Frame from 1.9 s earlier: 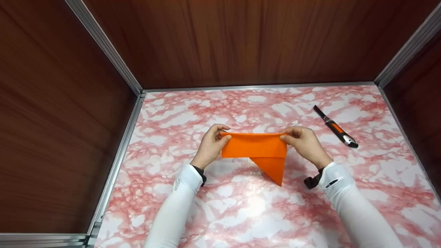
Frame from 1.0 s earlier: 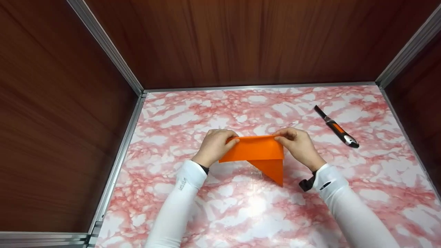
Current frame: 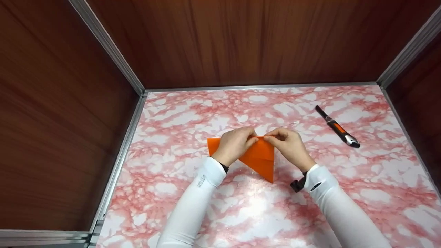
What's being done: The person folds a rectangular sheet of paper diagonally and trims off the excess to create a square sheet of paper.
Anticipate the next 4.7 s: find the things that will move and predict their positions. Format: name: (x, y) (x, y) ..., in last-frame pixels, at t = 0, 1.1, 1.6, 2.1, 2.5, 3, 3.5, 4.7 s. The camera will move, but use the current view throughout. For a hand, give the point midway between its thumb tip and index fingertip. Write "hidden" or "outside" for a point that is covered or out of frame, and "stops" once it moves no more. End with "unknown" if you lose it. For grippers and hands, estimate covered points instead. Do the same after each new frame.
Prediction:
left hand: (261, 138) (266, 137) (263, 138) (262, 138) (258, 137) (253, 138) (251, 138) (243, 138)
right hand: (268, 135) (265, 143) (268, 142) (269, 142) (271, 140) (273, 141) (274, 140) (279, 140)

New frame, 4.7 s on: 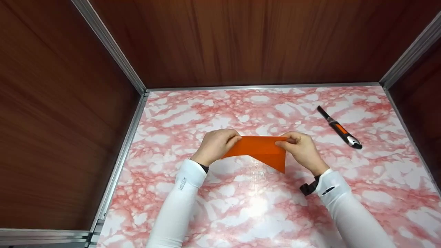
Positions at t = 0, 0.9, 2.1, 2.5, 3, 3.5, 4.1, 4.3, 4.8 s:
folded orange paper sheet: (258, 149) (261, 148) (263, 148) (264, 148) (247, 154) stops
left hand: (244, 138) (237, 136) (229, 139) (233, 138) (262, 138) stops
right hand: (280, 140) (282, 139) (286, 139) (286, 140) (264, 142) (265, 143) (270, 138) (271, 137) (267, 142)

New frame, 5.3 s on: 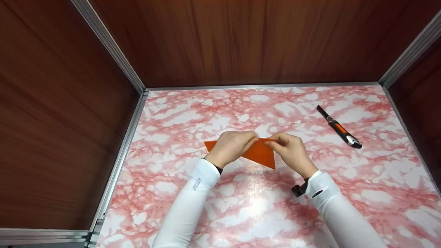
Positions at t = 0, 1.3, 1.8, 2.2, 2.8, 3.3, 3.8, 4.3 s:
folded orange paper sheet: (249, 150) (254, 147) (259, 145) (265, 144) (268, 147) (263, 152) (262, 158) (263, 159)
left hand: (261, 138) (248, 138) (240, 138) (234, 136) (231, 139) (240, 138) (266, 170) (269, 172)
right hand: (269, 141) (279, 138) (283, 136) (291, 134) (291, 134) (285, 139) (281, 145) (283, 143)

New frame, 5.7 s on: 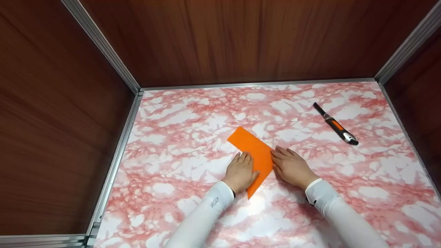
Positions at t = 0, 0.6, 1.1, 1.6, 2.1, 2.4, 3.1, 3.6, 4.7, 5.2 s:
black and orange utility knife: (336, 125) (336, 125) (336, 125) (336, 125) (336, 125) (335, 125) (313, 141) (304, 153) (302, 151) (299, 156)
right hand: (274, 158) (269, 172) (267, 173) (273, 164) (328, 130) (335, 131) (318, 149) (310, 161) (308, 153) (303, 156)

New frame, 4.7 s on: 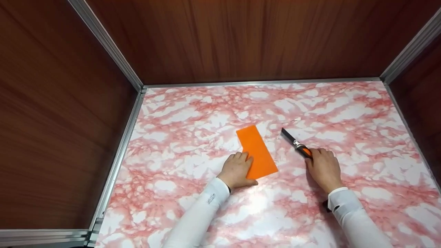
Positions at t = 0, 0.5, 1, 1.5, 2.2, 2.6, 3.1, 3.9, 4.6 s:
folded orange paper sheet: (254, 156) (254, 156) (254, 157) (252, 157) (252, 158) (251, 158) (244, 157) stops
black and orange utility knife: (305, 151) (302, 156) (298, 159) (298, 160) (298, 160) (297, 161) (292, 169) (288, 166) (284, 164)
left hand: (259, 167) (261, 164) (261, 165) (261, 166) (260, 164) (256, 158) (248, 155) (250, 158) (256, 157)
right hand: (311, 153) (306, 155) (302, 159) (302, 160) (302, 160) (303, 161) (299, 168) (296, 166) (291, 166)

